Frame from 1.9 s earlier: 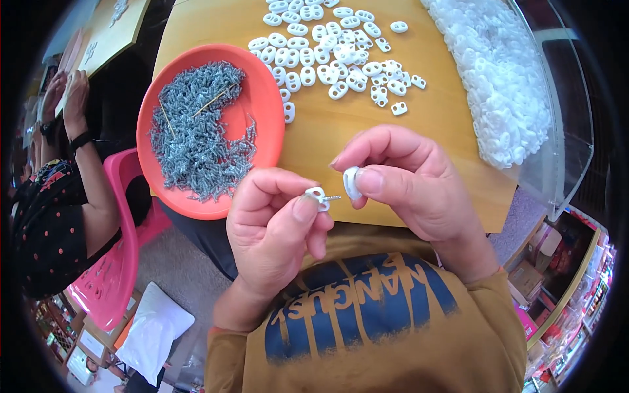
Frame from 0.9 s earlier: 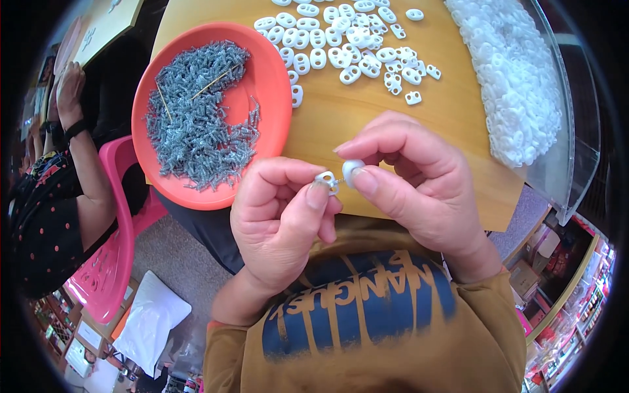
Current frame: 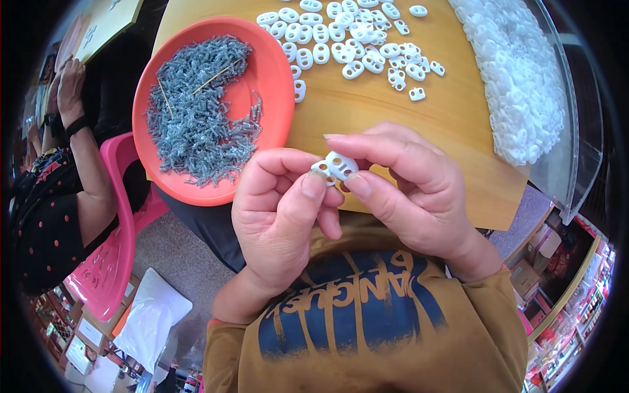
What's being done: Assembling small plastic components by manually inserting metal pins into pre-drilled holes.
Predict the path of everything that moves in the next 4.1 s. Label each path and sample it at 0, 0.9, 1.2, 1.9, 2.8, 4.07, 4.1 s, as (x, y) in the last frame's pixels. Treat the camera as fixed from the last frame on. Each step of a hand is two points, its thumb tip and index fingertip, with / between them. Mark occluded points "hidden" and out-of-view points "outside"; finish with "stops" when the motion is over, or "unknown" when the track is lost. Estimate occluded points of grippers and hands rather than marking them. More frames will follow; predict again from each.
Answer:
small white two-hole plastic insert: (323, 172) (319, 182) (320, 182) (326, 183) (333, 186) (352, 202) (352, 202)
white oval two-hole plastic shell: (341, 165) (345, 165) (336, 169) (338, 170) (341, 174) (351, 186) (351, 185)
left hand: (311, 175)/(310, 160) (310, 189)/(305, 175) (310, 188)/(305, 173) (314, 192)/(311, 173) (331, 196)/(317, 170) (336, 214)/(333, 159) (336, 213)/(332, 159)
right hand: (357, 178)/(339, 145) (357, 184)/(337, 149) (353, 186)/(331, 147) (356, 184)/(332, 150) (357, 185)/(332, 157) (361, 220)/(346, 175) (361, 220)/(345, 173)

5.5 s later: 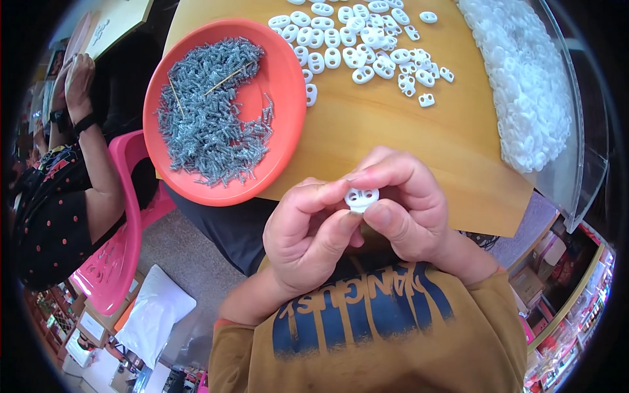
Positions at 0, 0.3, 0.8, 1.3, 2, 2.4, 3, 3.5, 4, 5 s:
small white two-hole plastic insert: (361, 208) (360, 195) (353, 146) hidden hidden hidden (340, 230) (318, 241) (305, 234) (298, 223)
white oval two-hole plastic shell: (362, 196) (361, 183) (353, 140) hidden hidden hidden hidden hidden hidden hidden
left hand: (354, 219)/(349, 187) (348, 208)/(343, 170) (343, 144)/(340, 121) unknown
right hand: (375, 210)/(356, 185) (377, 207)/(356, 170) (376, 182)/(371, 154) (362, 185)/(353, 169) (345, 207)/(334, 194) (349, 201)/(334, 188) (344, 199)/(334, 187) (302, 100)/(268, 91) (300, 99)/(283, 85) (318, 120)/(310, 103)

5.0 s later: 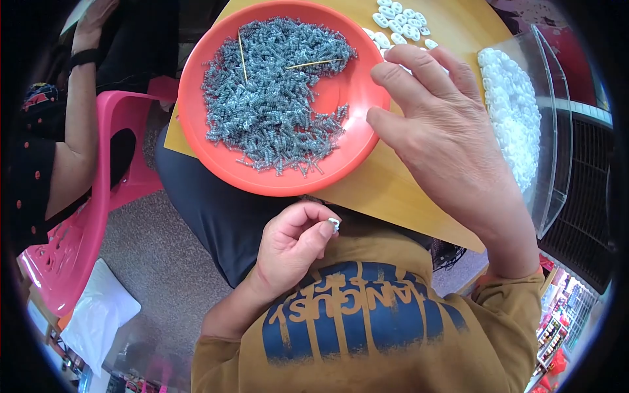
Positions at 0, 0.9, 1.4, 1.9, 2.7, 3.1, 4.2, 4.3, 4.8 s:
small white two-hole plastic insert: (334, 226) (336, 223) (337, 222) (340, 230) hidden hidden (396, 200) stops
small metal coil spring: hidden hidden hidden (367, 136) (360, 147) (352, 165) (417, 192) (411, 200) (417, 193)
right hand: (404, 135)/(400, 119) (406, 137)/(408, 130) (388, 129)/(399, 122) (386, 127)/(395, 127) (374, 146)/(381, 141) (370, 159)/(375, 157) (422, 199)/(430, 191) (417, 206)/(425, 199) (425, 197)/(426, 193)

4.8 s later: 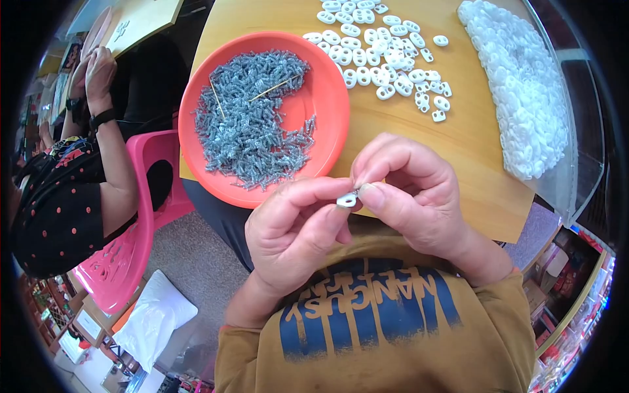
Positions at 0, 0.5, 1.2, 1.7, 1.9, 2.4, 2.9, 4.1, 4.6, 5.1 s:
small white two-hole plastic insert: (347, 199) (336, 194) (335, 187) (333, 185) (332, 184) (335, 188) (338, 192) (337, 192) (338, 196) (349, 200)
small metal coil spring: (357, 191) (348, 194) (345, 184) (343, 183) (345, 184) (348, 186) (352, 187) (347, 190) (348, 193) (350, 194)
left hand: (337, 211)/(342, 184) (322, 197)/(334, 180) (321, 189)/(331, 176) (324, 188)/(332, 173) (325, 192)/(331, 175) (329, 197)/(332, 179) (328, 195)/(336, 179) (330, 201)/(337, 181) (331, 202)/(332, 182) (339, 207)/(338, 191)
right hand: (369, 193)/(368, 189) (364, 191)/(359, 190) (359, 187)/(358, 182) (354, 186)/(355, 183) (350, 188)/(353, 183) (352, 190)/(349, 188) (366, 191)/(357, 182) (357, 194)/(356, 189) (360, 198)/(358, 187) (362, 201)/(366, 190)

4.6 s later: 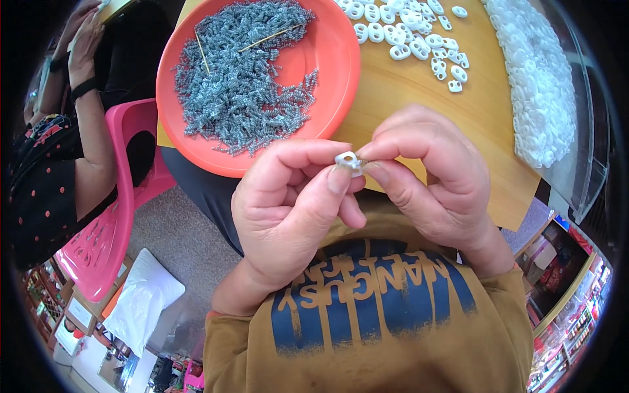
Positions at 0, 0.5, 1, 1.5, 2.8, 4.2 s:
small white two-hole plastic insert: (348, 163) (360, 169) (348, 165) (347, 162) (358, 164) (330, 137)
small metal coil spring: (360, 160) (363, 161) (366, 163) hidden hidden (346, 134)
left hand: (339, 170)/(340, 145) (347, 177)/(348, 157) (340, 171)/(339, 145) (339, 168)/(339, 148) (349, 172)/(352, 152) (323, 138)/(321, 122)
right hand: (373, 167)/(374, 152) (376, 171)/(381, 158) (374, 170)/(370, 159) (368, 165)/(369, 162) (378, 169)/(380, 167) (466, 80)/(468, 70)

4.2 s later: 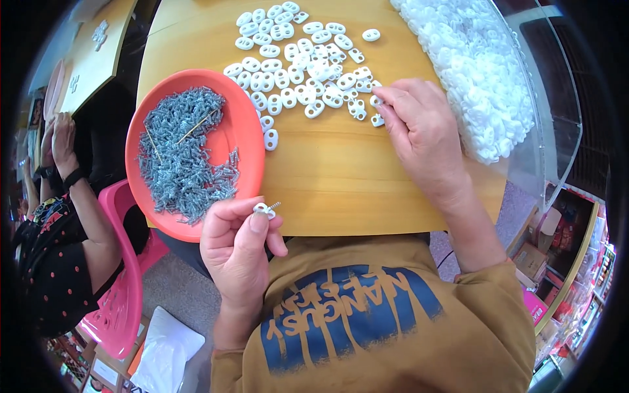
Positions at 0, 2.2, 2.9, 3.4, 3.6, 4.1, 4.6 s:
small white two-hole plastic insert: (263, 211) (279, 224) (293, 224) (302, 219) (306, 218) stops
small metal coil spring: (275, 205) (291, 220) (305, 220) hidden hidden hidden hidden
white oval two-hole plastic shell: (377, 101) (298, 230) (303, 232) (308, 228) (312, 227) (310, 222) (304, 219)
left hand: (257, 215)/(255, 201) (266, 227)/(271, 210) (281, 230)/(282, 214) (295, 225)/(293, 210) (296, 226)/(298, 210) (301, 230)/(295, 197) (306, 230)/(298, 185)
right hand: (388, 107)/(387, 97) (327, 227)/(313, 212) (325, 228)/(309, 207) (328, 228)/(310, 210) (328, 228)/(308, 211) (331, 219)/(302, 197) (329, 220)/(314, 205)

